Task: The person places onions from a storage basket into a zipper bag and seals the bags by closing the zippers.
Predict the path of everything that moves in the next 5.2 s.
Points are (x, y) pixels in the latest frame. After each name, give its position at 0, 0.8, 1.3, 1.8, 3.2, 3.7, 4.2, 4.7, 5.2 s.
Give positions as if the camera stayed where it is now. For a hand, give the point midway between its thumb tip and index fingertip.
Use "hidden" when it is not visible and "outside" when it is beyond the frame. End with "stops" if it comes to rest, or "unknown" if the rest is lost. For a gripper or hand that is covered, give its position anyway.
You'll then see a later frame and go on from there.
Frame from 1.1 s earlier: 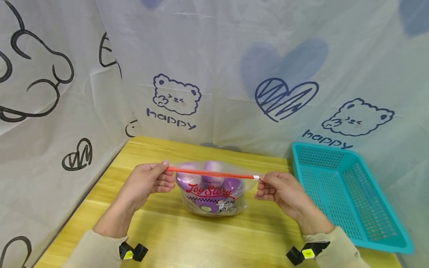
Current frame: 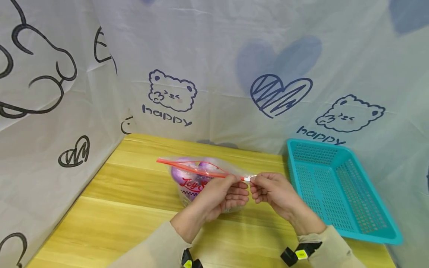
clear zipper bag of purple onions: (206, 184) (206, 184) (207, 184) (207, 184) (212, 185) stops
left hand: (241, 180) (244, 179) (239, 176) (243, 177) (237, 176) (237, 175) (234, 174) (233, 172) (230, 171)

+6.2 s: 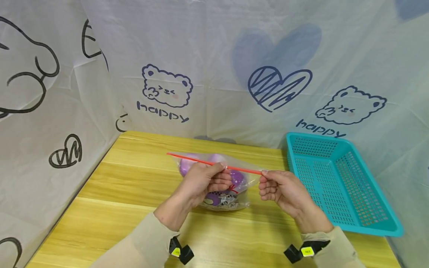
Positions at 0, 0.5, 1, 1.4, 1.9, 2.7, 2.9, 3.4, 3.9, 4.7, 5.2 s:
clear zipper bag of purple onions: (216, 182) (218, 182) (220, 182) (221, 182) (222, 182) (225, 182) (226, 182) (222, 182) (216, 195) (216, 181) (220, 170)
left hand: (225, 167) (221, 165) (216, 161) (210, 159) (205, 157) (194, 153) (190, 152) (183, 153) (178, 156) (186, 143) (208, 164)
right hand: (257, 174) (258, 174) (261, 173) (261, 173) (263, 172) (268, 171) (270, 171) (266, 173) (261, 173) (253, 154) (239, 167)

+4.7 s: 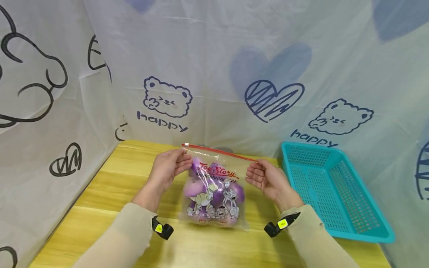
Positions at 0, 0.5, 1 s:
clear zipper bag of purple onions: (214, 188) (218, 178) (214, 179)
left hand: (186, 151) (206, 171) (206, 188)
right hand: (250, 161) (237, 174) (228, 189)

